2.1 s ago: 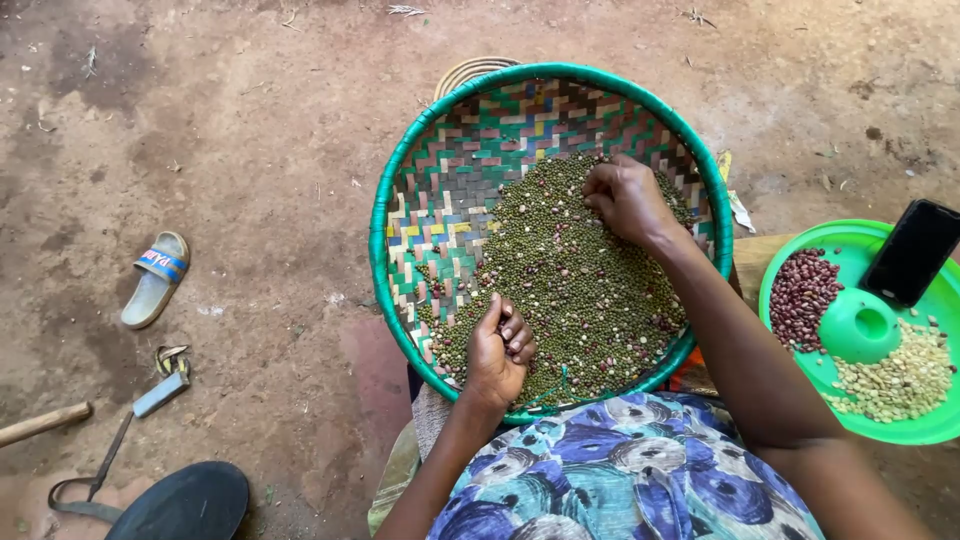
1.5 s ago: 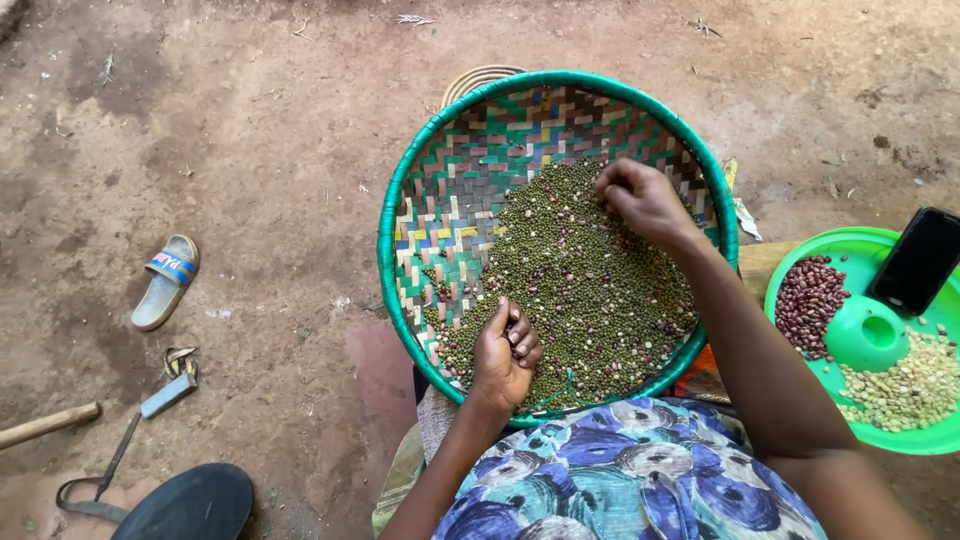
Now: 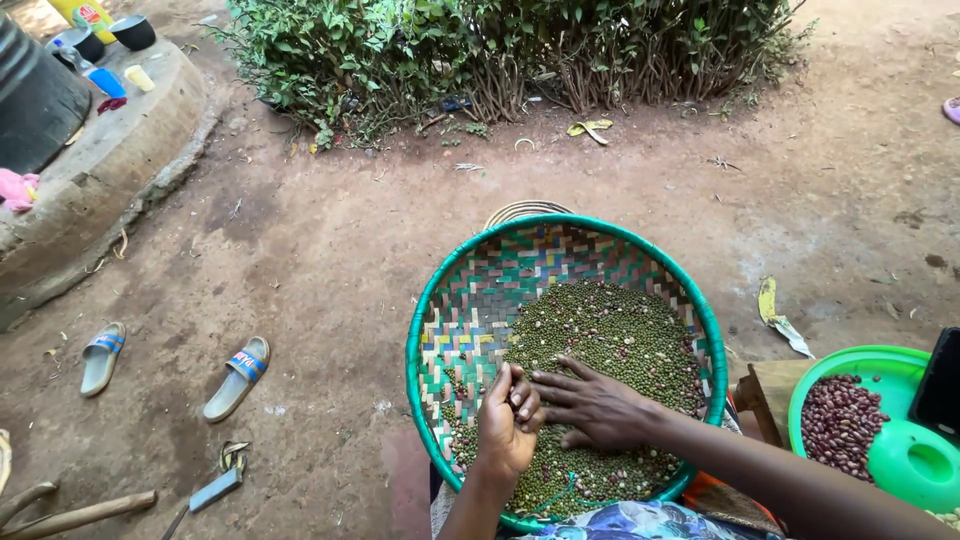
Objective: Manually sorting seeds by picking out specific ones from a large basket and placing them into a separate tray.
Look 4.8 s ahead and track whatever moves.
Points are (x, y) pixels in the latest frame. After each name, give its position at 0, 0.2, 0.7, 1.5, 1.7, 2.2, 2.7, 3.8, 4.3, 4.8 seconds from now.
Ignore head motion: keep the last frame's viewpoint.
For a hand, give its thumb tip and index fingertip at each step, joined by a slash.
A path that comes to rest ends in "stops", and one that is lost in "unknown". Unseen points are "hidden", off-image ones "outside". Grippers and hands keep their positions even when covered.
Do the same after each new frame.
handful of red beans: (519, 405) (514, 390) (510, 400) (502, 402) (503, 402) (500, 402) (495, 404) (491, 407) stops
pile of green mixed seeds: (600, 378) (599, 390) (589, 384) (594, 386) (596, 388) (592, 387) (585, 395) (583, 391) stops
left hand: (505, 367)/(519, 373) (498, 353)/(511, 360) (496, 362)/(508, 367) (483, 363)/(496, 367) (482, 364)/(495, 365) (475, 366)/(490, 368) (474, 365)/(489, 366) (474, 365)/(487, 365) stops
right hand: (553, 448)/(521, 409) (536, 404)/(510, 356) (565, 415)/(579, 360) (532, 407)/(519, 370) (537, 386)/(523, 348) (530, 446)/(504, 420) (584, 367)/(579, 357) (540, 378)/(535, 330) (515, 438)/(496, 383) (522, 425)/(512, 395)

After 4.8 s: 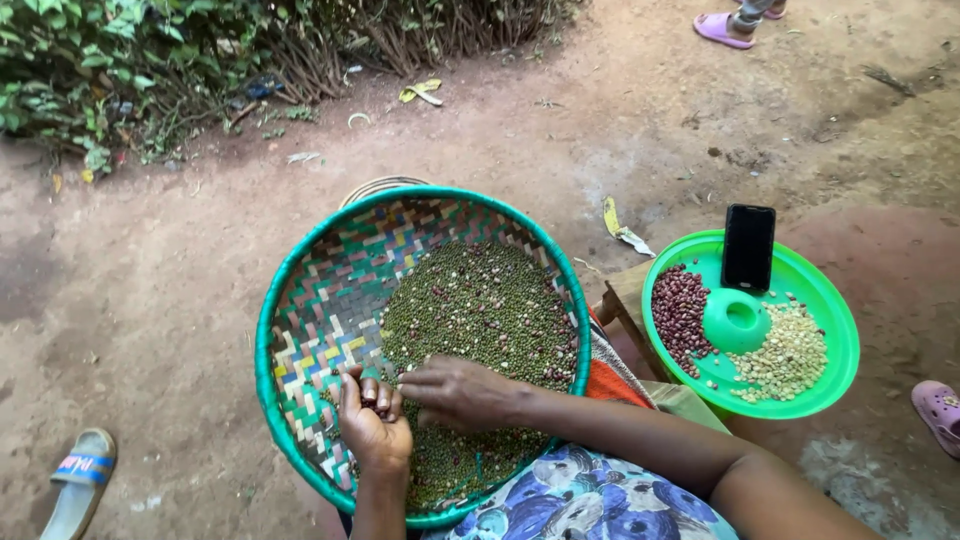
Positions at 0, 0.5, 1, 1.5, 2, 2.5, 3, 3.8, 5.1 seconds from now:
handful of red beans: (377, 409) (349, 418) (348, 420) (370, 418) (363, 422) (366, 412) (380, 307) (402, 338) (418, 338)
left hand: (344, 375)/(357, 371) (310, 388)/(324, 383) (310, 382)/(325, 378) (344, 379)/(351, 376) (327, 389)/(336, 383) (333, 382)/(343, 374) (369, 283)/(387, 280) (404, 330)/(405, 319) (386, 300)/(426, 310)
right hand: (417, 420)/(399, 394) (404, 431)/(364, 411) (467, 370)/(466, 365) (450, 453)/(426, 425) (468, 422)/(431, 402) (436, 304)/(425, 297) (445, 267)/(429, 265) (442, 269)/(439, 267) (417, 298)/(406, 296)

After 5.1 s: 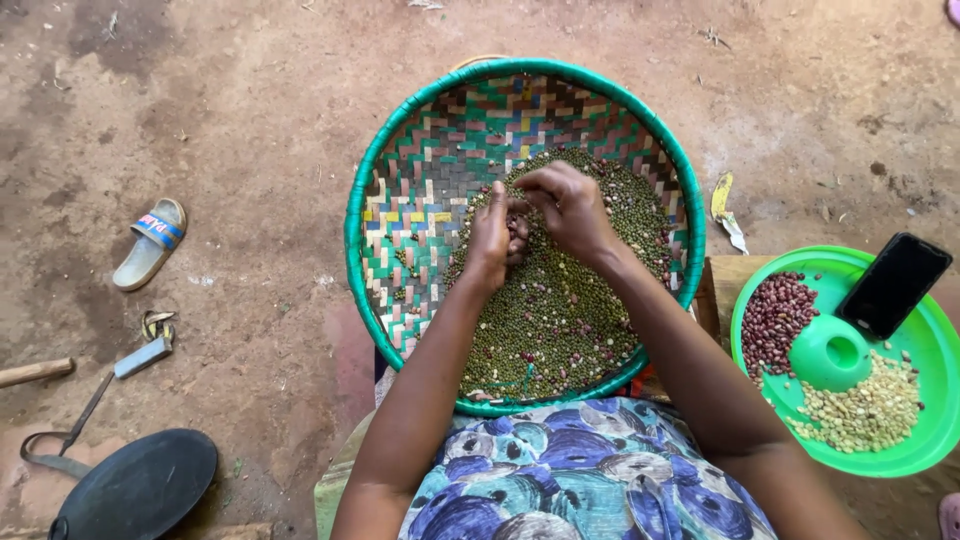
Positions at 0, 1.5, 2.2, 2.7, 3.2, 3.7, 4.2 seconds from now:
handful of red beans: (509, 234) (499, 227) (470, 218) (477, 215) (478, 219) (475, 213) (485, 209)
left hand: (494, 182)/(527, 209) (493, 188)/(510, 194) (452, 177)/(472, 177) (462, 177)/(479, 178) (466, 177)/(484, 180) (459, 174)/(478, 174) (477, 170)/(492, 172)
right hand: (526, 193)/(516, 186) (538, 203)/(538, 169) (481, 369)/(452, 324) unknown

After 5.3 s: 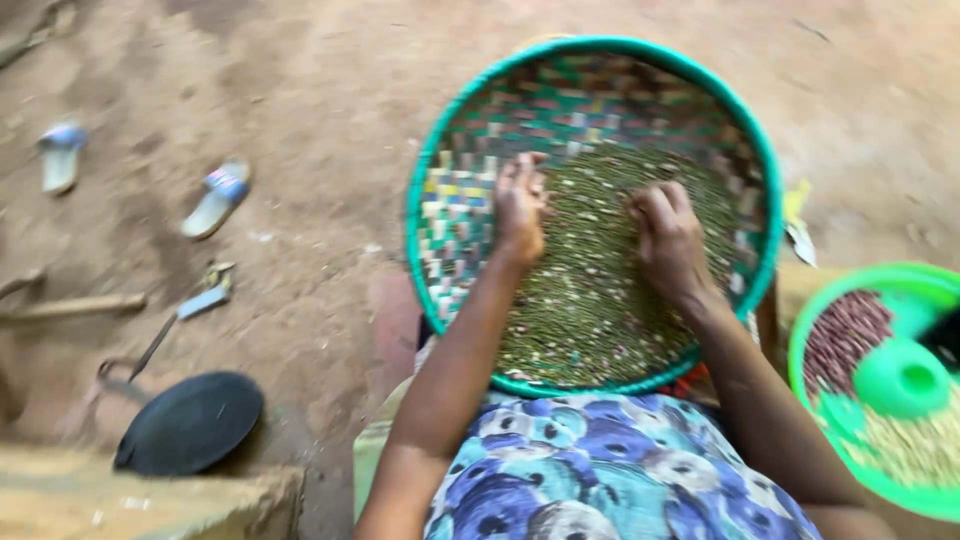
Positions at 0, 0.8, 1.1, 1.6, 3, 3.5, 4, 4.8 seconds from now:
handful of red beans: (530, 195) (519, 195) (517, 194) (516, 194) (516, 194) (517, 195) (517, 220) (518, 274)
left hand: (525, 157)/(543, 157) (505, 151)/(523, 153) (503, 150)/(522, 152) (502, 150)/(520, 151) (503, 151)/(523, 152) (507, 151)/(523, 152) (513, 170)/(526, 174) (518, 226)/(528, 236)
right hand: (639, 209)/(635, 208) (625, 192)/(632, 190) (569, 198)/(563, 193) (579, 181)/(573, 178) (542, 239)/(543, 231) (566, 221)/(562, 217) (553, 217)/(545, 209) (620, 368)/(591, 344)

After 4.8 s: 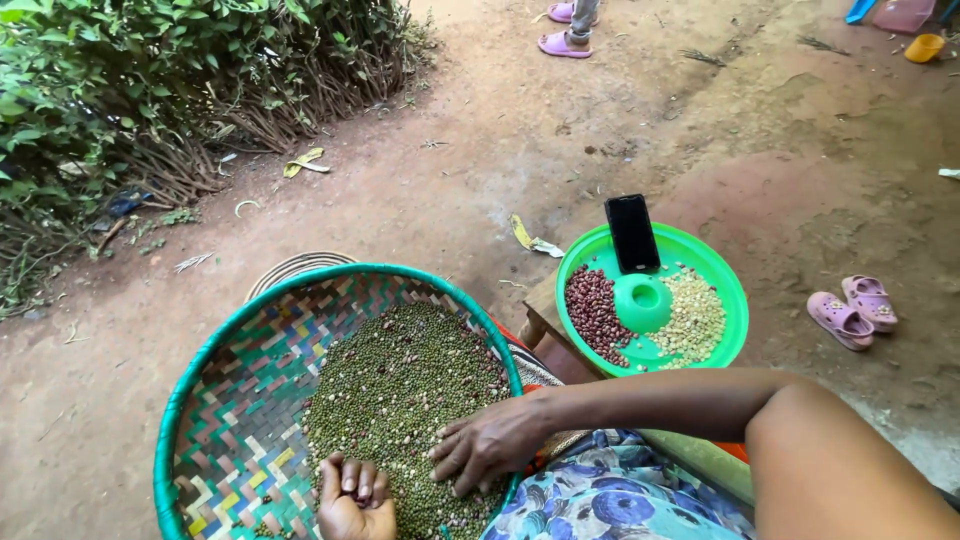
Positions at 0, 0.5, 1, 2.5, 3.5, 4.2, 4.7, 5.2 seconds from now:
handful of red beans: (357, 495) (354, 504) (354, 501) (353, 490) (353, 488) (364, 476) (357, 493) (346, 496)
pile of green mixed seeds: (408, 417) (398, 428) (389, 434) (384, 437) (384, 437) (384, 437) (385, 439) (387, 448)
left hand: (322, 459)/(336, 458) (315, 470)/(331, 467) (314, 466)/(329, 464) (313, 463)/(325, 455) (315, 462)/(327, 453) (338, 452)/(350, 444) (312, 465)/(332, 468) (299, 470)/(330, 476)
right hand: (481, 491)/(447, 496) (363, 479)/(329, 475) (384, 443)/(351, 404) (326, 358)/(328, 354) (338, 375)/(332, 373) (355, 408)/(336, 415) (394, 491)/(347, 479) (392, 413)/(363, 389)

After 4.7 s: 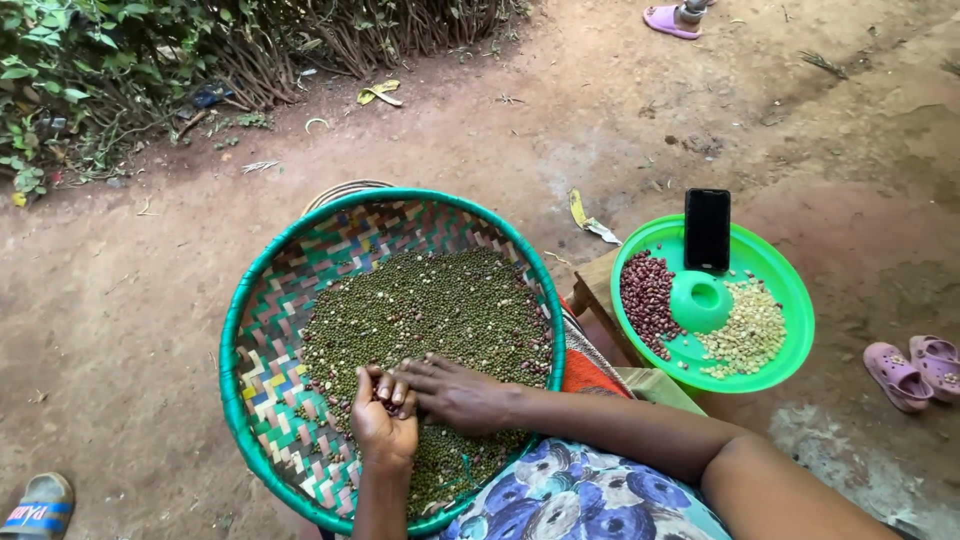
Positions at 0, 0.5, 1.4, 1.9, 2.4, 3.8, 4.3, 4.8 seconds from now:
left hand: (357, 369)/(375, 375) (347, 368)/(374, 381) (362, 367)/(379, 367) (367, 369)/(377, 363) (370, 369)/(380, 364) (364, 365)/(378, 358) (366, 364)/(379, 357) (373, 365)/(388, 361)
right hand: (430, 409)/(390, 387) (441, 340)/(417, 311) (461, 351)/(460, 351) (440, 351)/(431, 360) (447, 314)/(445, 309) (419, 285)/(421, 284) (410, 323)/(397, 318) (391, 350)/(378, 336)

